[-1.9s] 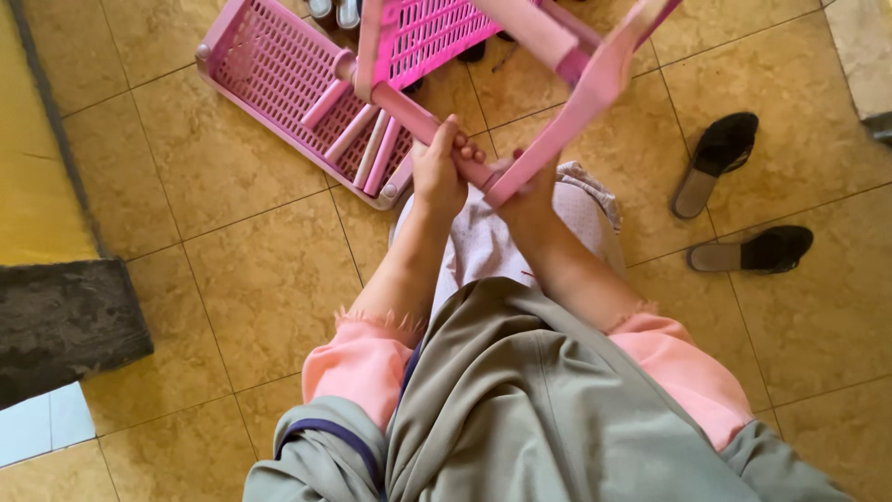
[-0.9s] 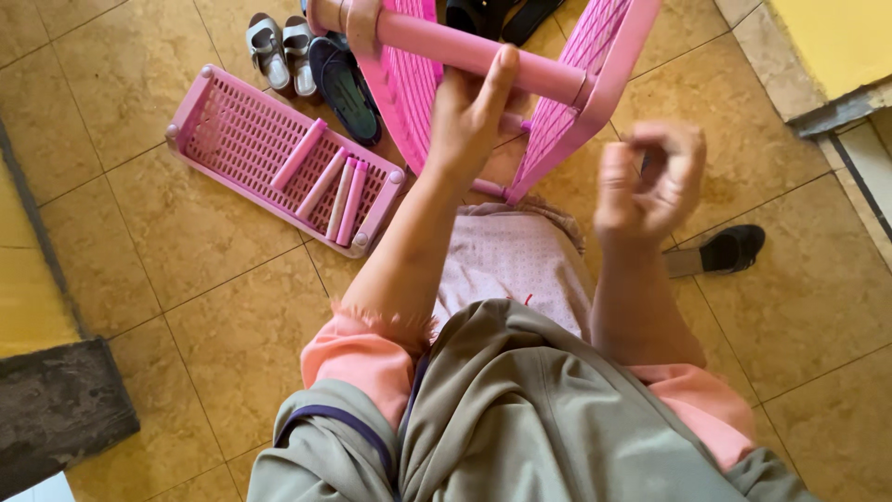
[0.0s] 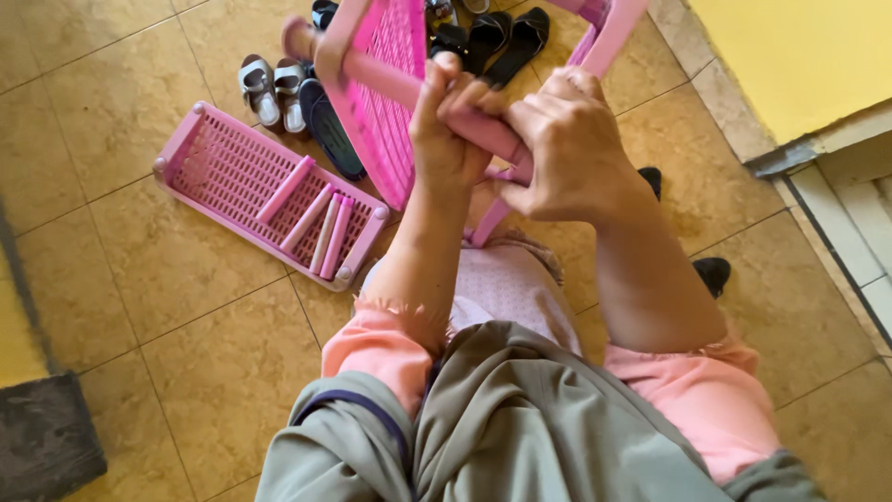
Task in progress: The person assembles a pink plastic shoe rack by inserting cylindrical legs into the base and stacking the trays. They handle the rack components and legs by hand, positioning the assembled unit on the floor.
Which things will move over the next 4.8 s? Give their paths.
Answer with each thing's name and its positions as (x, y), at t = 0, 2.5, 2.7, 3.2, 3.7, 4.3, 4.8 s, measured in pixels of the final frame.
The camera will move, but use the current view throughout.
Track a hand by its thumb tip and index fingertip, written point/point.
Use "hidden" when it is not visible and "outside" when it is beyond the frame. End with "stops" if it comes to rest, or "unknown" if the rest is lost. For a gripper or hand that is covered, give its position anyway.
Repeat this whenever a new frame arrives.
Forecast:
pink perforated tray: (564, 98) (498, 146) (514, 142) (555, 111) (549, 82) (542, 112) (516, 110)
pink perforated tray with white taped corner: (376, 91) (380, 103) (387, 108) (373, 105) (385, 100) (419, 99) (398, 110)
pink cylindrical leg: hidden (440, 201) (448, 196) (440, 197) (436, 197) (448, 228) (450, 224)
pink cylindrical leg: (495, 174) (471, 151) (483, 147) (467, 143) (456, 140) (455, 200) (447, 215)
pink cylindrical leg: (432, 105) (452, 82) (471, 78) (448, 73) hidden hidden hidden
left hand: (436, 62)/(456, 67) (429, 41)/(443, 58) (439, 51)/(468, 53) (472, 96)/(486, 72) (416, 191)/(364, 184) (417, 153)/(404, 147) (408, 157)/(394, 154)
right hand: (499, 176)/(519, 140) (495, 122)/(488, 91) (512, 114)/(520, 52) (473, 192)/(514, 153) (486, 177)/(497, 167) (542, 118)/(549, 117) (510, 114)/(525, 115)

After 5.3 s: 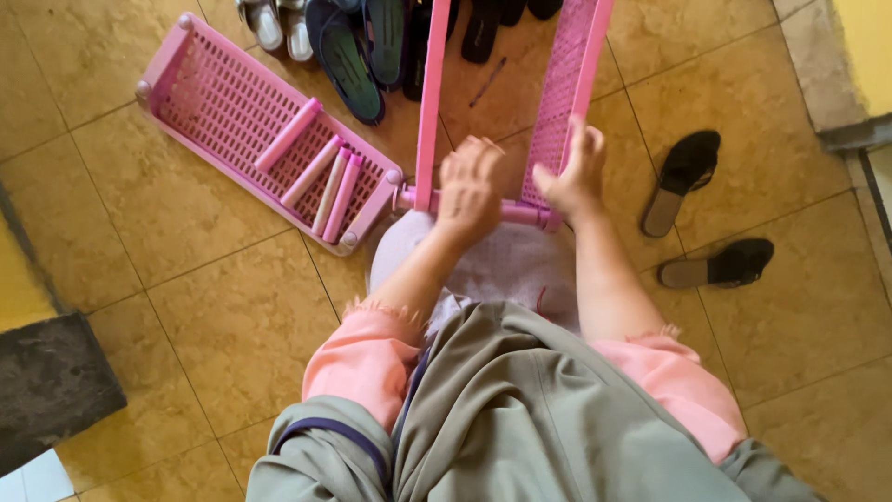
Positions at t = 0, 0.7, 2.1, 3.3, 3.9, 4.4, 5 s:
pink perforated tray: (569, 84) (552, 89) (658, 145) (397, 139) (238, 80) (253, 86) (250, 83)
pink perforated tray with white taped corner: (432, 77) (414, 81) (435, 89) (453, 14) stops
pink cylindrical leg: (488, 209) (462, 199) (474, 204) (499, 233) hidden hidden hidden
left hand: (489, 192)/(491, 150) (514, 215)/(507, 212) (520, 200)/(510, 183) (380, 202)/(401, 136) (300, 167)/(289, 161) (329, 181)/(315, 177) (355, 183)/(310, 193)
right hand: (536, 163)/(582, 114) (520, 211)/(526, 197) (654, 192)/(669, 199) (563, 130)/(564, 99) (370, 110)/(380, 83) (399, 133)/(404, 111) (388, 122)/(397, 99)

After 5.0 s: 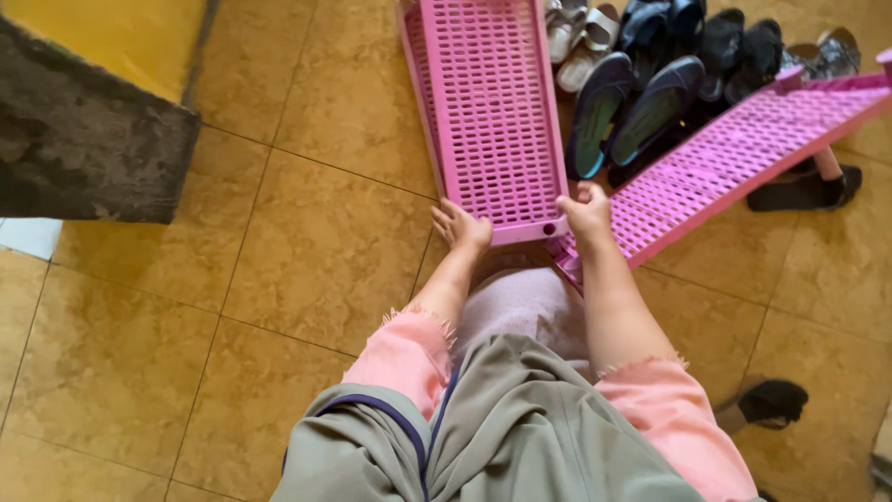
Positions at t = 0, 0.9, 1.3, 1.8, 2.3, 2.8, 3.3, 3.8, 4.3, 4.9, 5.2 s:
pink perforated tray: (495, 98) (487, 157) stops
pink perforated tray with white taped corner: (725, 167) (681, 186) (653, 188) (644, 192) (641, 198) (643, 202) (639, 206) (648, 205) (643, 206) (659, 198) (690, 222)
pink cylindrical leg: hidden (677, 365) (663, 325) (642, 327) (626, 333) (739, 360) (555, 237) (498, 210) (503, 230) stops
pink cylindrical leg: hidden hidden (756, 343) (733, 337) (717, 342) (724, 333) (710, 344) (713, 356) (714, 328) (713, 327) (644, 343)
left hand: (485, 216)/(440, 195) (616, 274)/(600, 261) (597, 277)/(597, 285) (574, 285)/(580, 303) (570, 287)/(582, 301) (577, 280)/(581, 291) (576, 294)/(577, 297) (570, 295)/(582, 298) (561, 288)/(562, 285) (536, 266)/(541, 241) (594, 297)/(598, 281)
right hand: (560, 195)/(579, 179) (667, 326)/(650, 315) (622, 292)/(621, 305) (598, 300)/(595, 314) (594, 303)/(595, 314) (664, 327)/(666, 334) (561, 267)/(561, 239) (521, 215)/(507, 197) (632, 358)/(654, 365) (662, 295)/(667, 313) (614, 311)/(609, 326)

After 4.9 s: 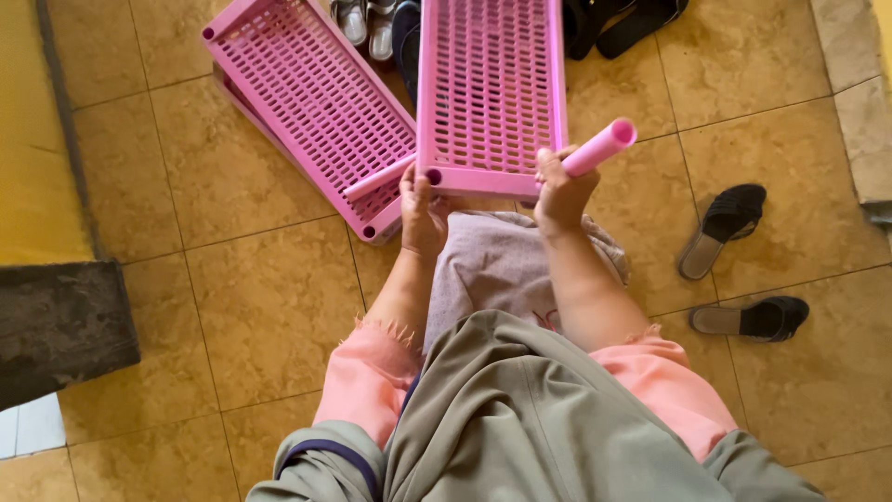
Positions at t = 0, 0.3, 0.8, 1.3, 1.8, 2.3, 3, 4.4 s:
pink perforated tray with white taped corner: (491, 70) (518, 73) (558, 143) (564, 139) (569, 150) (563, 141) (562, 130) (444, 110)
pink cylindrical leg: (591, 153) (535, 195) (515, 199) (490, 141) (384, 195) (377, 159) (384, 154) (384, 154)
pale pink cylindrical leg: hidden hidden (733, 59) (732, 69) (704, 109) (666, 97) (732, 74) (621, 183)
pink cylindrical leg: hidden hidden (647, 29) (655, 27) (693, 30) (660, 30) (682, 24) (599, 168)
left hand: (424, 182)/(425, 162) (488, 184)/(491, 171) (481, 214)/(487, 201) (490, 209)/(494, 201) (492, 212)/(489, 209) (492, 208)/(490, 206) (466, 171)/(464, 162) (535, 192)/(514, 169)
right hand: (541, 152)/(552, 163) (493, 179)/(497, 195) (477, 226)/(487, 226) (491, 162)/(485, 140) (416, 196)/(400, 192) (405, 164)/(389, 155) (557, 175)/(557, 139) (572, 186)/(567, 193)

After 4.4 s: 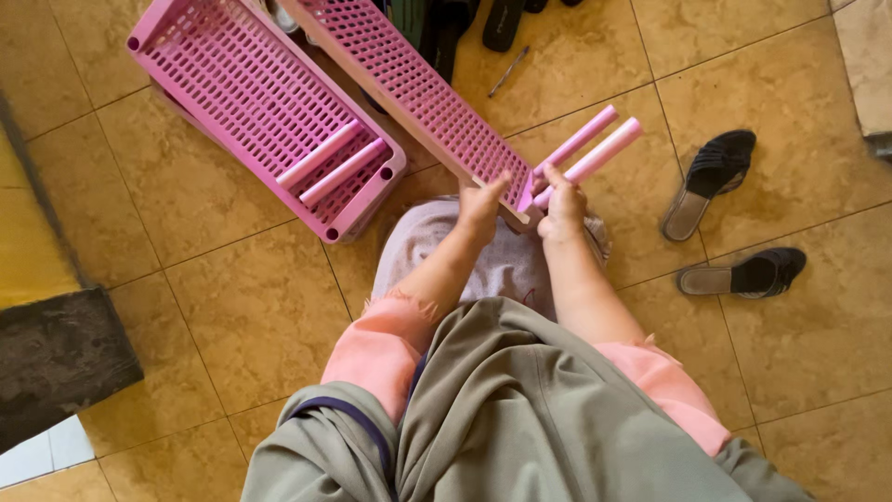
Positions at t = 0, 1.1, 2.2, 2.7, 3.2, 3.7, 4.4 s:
pink perforated tray with white taped corner: (404, 91) (467, 102) (500, 108) (509, 92) (494, 83) (428, 64) (393, 59)
pale pink cylindrical leg: (591, 160) (558, 168) (373, 176) (351, 184) stops
pink cylindrical leg: (576, 142) (605, 189) (585, 229) (594, 189) (631, 172) (545, 155) (463, 193)
left hand: (508, 172)/(486, 148) (479, 195)/(484, 166) (495, 212)/(504, 197) (487, 187)/(493, 151) (441, 138)/(457, 132) (481, 170)/(465, 152) (418, 141)/(415, 114)
right hand: (552, 162)/(548, 170) (521, 177)/(537, 187) (397, 170)/(379, 157) (577, 187)/(602, 186) (614, 152)/(601, 169) (512, 143)/(524, 157) (501, 218)/(505, 193)

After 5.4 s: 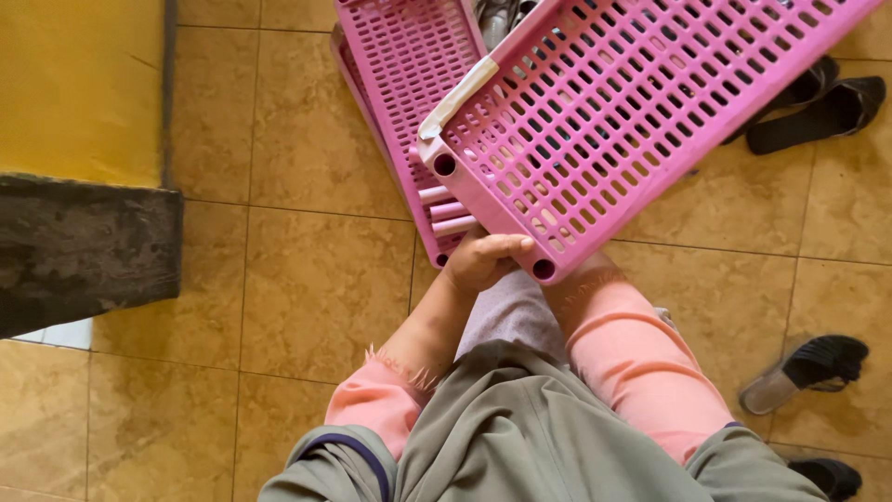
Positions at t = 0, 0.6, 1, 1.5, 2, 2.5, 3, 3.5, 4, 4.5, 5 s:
pink perforated tray with white taped corner: (634, 98) (605, 108) (640, 141) (596, 167) (496, 95) (455, 121) (426, 116) (483, 68) (640, 49) (573, 117) (504, 252)
left hand: (524, 241)/(539, 201) (529, 247)/(541, 213) (521, 266)/(535, 230) (472, 212)/(477, 203) (524, 242)/(525, 224) (477, 284)/(469, 279) (429, 252)/(415, 248) (453, 228)/(432, 219) (504, 239)/(480, 204) (554, 284)/(542, 259) (451, 414)/(446, 369)
right hand: (480, 166)/(492, 142) (578, 144)/(551, 122) (628, 211)/(632, 183) (562, 213)/(561, 197) (548, 127)/(554, 113) (536, 130)/(547, 118) (504, 180)/(509, 177) (567, 158)/(569, 158) (669, 182)/(656, 177) (626, 224)/(612, 223) (572, 266)/(548, 239)

